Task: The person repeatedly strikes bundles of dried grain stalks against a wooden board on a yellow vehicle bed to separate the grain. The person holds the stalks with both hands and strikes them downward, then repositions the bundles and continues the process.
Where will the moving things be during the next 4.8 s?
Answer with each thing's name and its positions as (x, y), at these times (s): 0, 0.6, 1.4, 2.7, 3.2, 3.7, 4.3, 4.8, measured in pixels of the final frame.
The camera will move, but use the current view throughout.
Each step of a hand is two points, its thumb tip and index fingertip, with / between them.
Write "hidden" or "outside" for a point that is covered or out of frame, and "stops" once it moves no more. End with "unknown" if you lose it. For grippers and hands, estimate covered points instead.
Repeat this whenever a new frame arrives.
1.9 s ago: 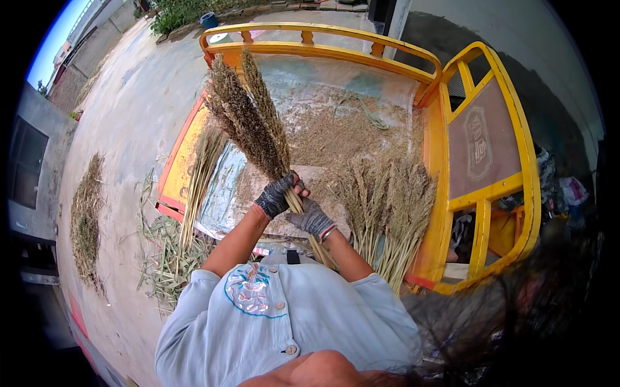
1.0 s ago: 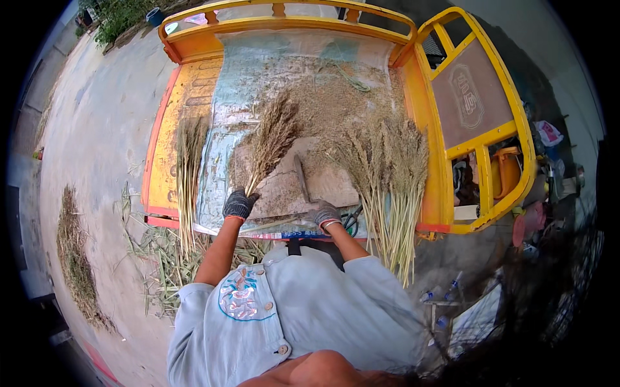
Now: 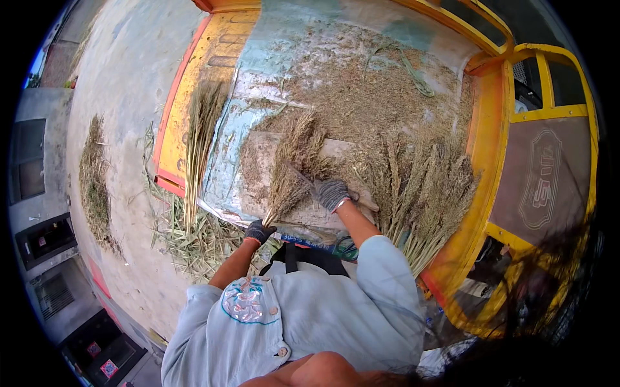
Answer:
small bundle of sorghum stalks: (284, 189) (288, 184) (284, 201) (291, 207) (289, 203) stops
long knife with wooden handle: (318, 188) (303, 202) (320, 189) (300, 226) (353, 176) (334, 189) (347, 187) (329, 193)
left hand: (278, 228)/(264, 223) (274, 226)/(264, 223) (254, 230)/(253, 230) (275, 250)/(274, 246) (264, 228)/(259, 227) (258, 226)/(257, 224) (257, 223)/(255, 221) (263, 228)/(256, 226)
right hand: (316, 190)/(319, 186) (302, 205)/(309, 200) (317, 194)/(324, 193) (297, 231)/(307, 228) (346, 181)/(353, 182) (335, 193)/(340, 194) (343, 190)/(349, 193) (329, 199)/(336, 200)

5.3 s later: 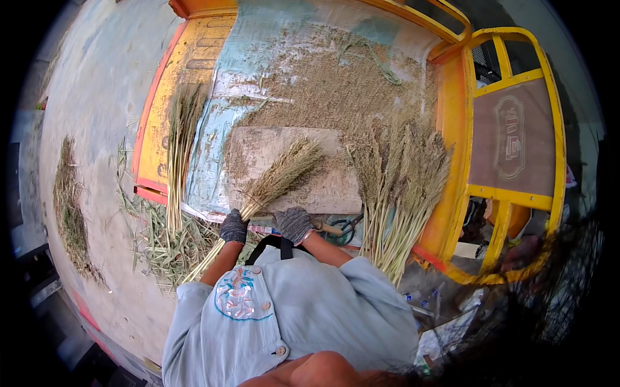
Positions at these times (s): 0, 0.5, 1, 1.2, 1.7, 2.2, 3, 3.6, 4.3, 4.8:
small bundle of sorghum stalks: (266, 190) (280, 197) (277, 192) (278, 188) (277, 185) (274, 185) (283, 187) (279, 186) stops
long knife with wooden handle: (279, 216) (291, 224) (344, 164) (277, 213) (291, 203) (333, 178) (288, 212) (299, 198) (338, 175) (341, 174)
left hand: (248, 219)/(240, 215) (272, 236)/(269, 233) (252, 219)/(248, 218) (249, 213)/(246, 211) (243, 206)/(243, 205) (244, 207)/(242, 203) (269, 217)/(258, 214) (267, 220)/(255, 216) (248, 210)/(247, 212) (245, 210)/(245, 211)
right hand: (278, 219)/(286, 216) (287, 228)/(289, 223) (336, 169)/(344, 173) (283, 210)/(289, 208) (291, 205)/(298, 206) (330, 181)/(337, 184) (295, 211)/(300, 210) (300, 200)/(307, 200) (332, 180)/(340, 183) (338, 175)/(343, 177)

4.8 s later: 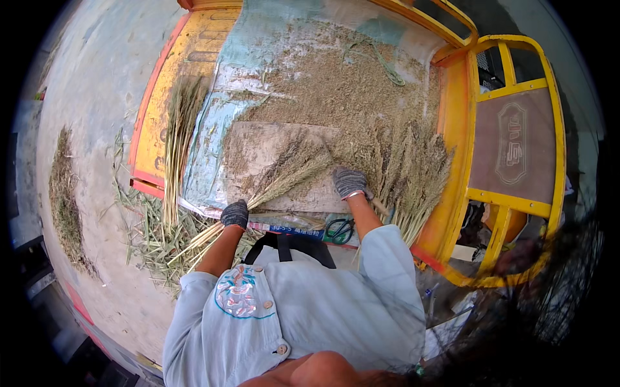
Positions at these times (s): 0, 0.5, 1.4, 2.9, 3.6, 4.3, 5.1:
small bundle of sorghum stalks: (275, 186) (279, 187) (274, 190) (271, 185) (262, 182) (267, 190) (277, 195)
long knife with wooden handle: (338, 171) (296, 201) (329, 171) (291, 197) (324, 169) (308, 181) (294, 212)
left hand: (241, 207)/(241, 208) (250, 205)/(249, 199) (250, 212)/(247, 211) (247, 222)/(242, 222) (239, 216)/(235, 216) (238, 207)/(238, 204) (260, 231)/(258, 223)
right hand: (336, 172)/(340, 174) (290, 210)/(298, 204) (330, 175)/(337, 173) (291, 201)/(297, 199) (317, 173)/(326, 173) (305, 188)/(313, 189) (290, 215)/(299, 213)

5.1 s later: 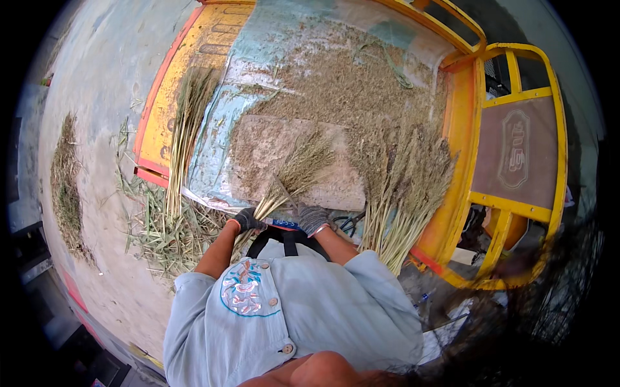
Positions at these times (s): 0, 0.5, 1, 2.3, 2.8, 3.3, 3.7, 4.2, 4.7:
small bundle of sorghum stalks: (282, 190) (277, 186) (274, 182) (277, 186) (264, 191) (262, 188) (271, 177) (273, 180) (285, 190)
long knife with wooden handle: (298, 207) (278, 217) (314, 175) (297, 205) (320, 170) (321, 180) (302, 207) (306, 205) (310, 210)
left hand: (263, 224)/(261, 217) (261, 215)/(249, 213) (253, 210)/(243, 209) (267, 220)/(259, 229) (254, 229)/(250, 239) (261, 222)/(259, 225) (265, 216)/(259, 215) (254, 214)/(251, 206) (266, 218)/(270, 222)
right hand: (294, 210)/(303, 208) (279, 218)/(285, 215) (313, 180)/(322, 180) (300, 202)/(307, 198) (318, 177)/(325, 176) (317, 185)/(324, 186) (300, 211)/(308, 209) (303, 210)/(311, 210) (306, 214)/(312, 212)

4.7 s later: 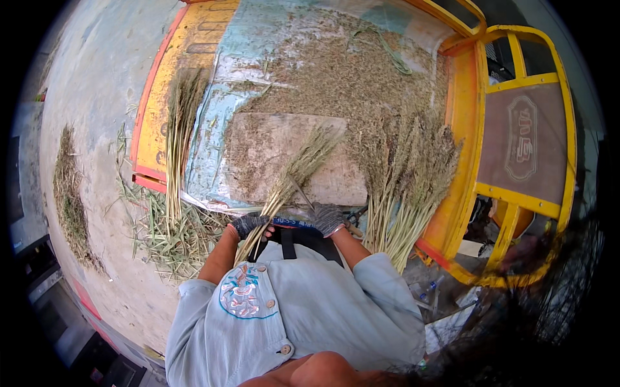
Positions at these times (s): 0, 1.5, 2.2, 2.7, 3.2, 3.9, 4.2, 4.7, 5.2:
long knife with wooden handle: (311, 207) (316, 212) (313, 209) (317, 213) (316, 212) (342, 177) (287, 205) (300, 190) (313, 183)
left hand: (266, 218)/(271, 222) (272, 213)/(284, 218) (280, 210)/(278, 215) (273, 201)/(284, 213) (283, 211)/(279, 211) (258, 194)/(257, 194) (260, 193)/(259, 194) (259, 195)/(259, 195) (258, 202)/(255, 198)
right hand: (308, 212)/(313, 209) (313, 220)/(320, 217) (311, 215)/(316, 212) (316, 220)/(323, 215) (313, 218)/(319, 213) (337, 183)/(345, 183) (291, 205)/(301, 204) (306, 192)/(314, 191) (315, 183)/(324, 183)

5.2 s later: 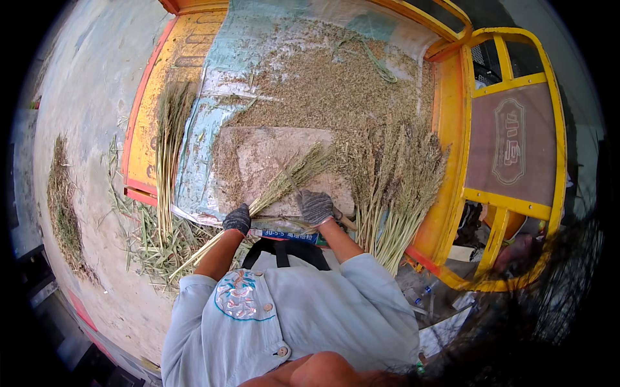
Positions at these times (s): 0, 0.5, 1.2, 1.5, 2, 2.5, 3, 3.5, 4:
small bundle of sorghum stalks: (275, 190) (276, 191) (274, 195) (260, 206) (270, 187) (270, 197) (277, 200) (282, 198) (286, 203)
long knife with wooden handle: (300, 195) (298, 193) (290, 201) (325, 148) (298, 212) (302, 216) (301, 215) (297, 217) (292, 210)
left hand: (247, 214)/(244, 210) (257, 224)/(252, 217) (258, 235)/(251, 237) (249, 245)/(243, 238) (257, 213)/(260, 215) (253, 214)/(260, 221) (260, 222)/(263, 220) (264, 219)/(261, 218) (278, 243)/(279, 238)
right hand: (303, 194)/(311, 195) (299, 197)/(306, 197) (293, 199)/(298, 196) (322, 149)/(330, 153) (296, 218)/(305, 215) (300, 222)/(304, 213) (293, 222)/(297, 208) (294, 223)/(294, 211) (289, 222)/(293, 216)

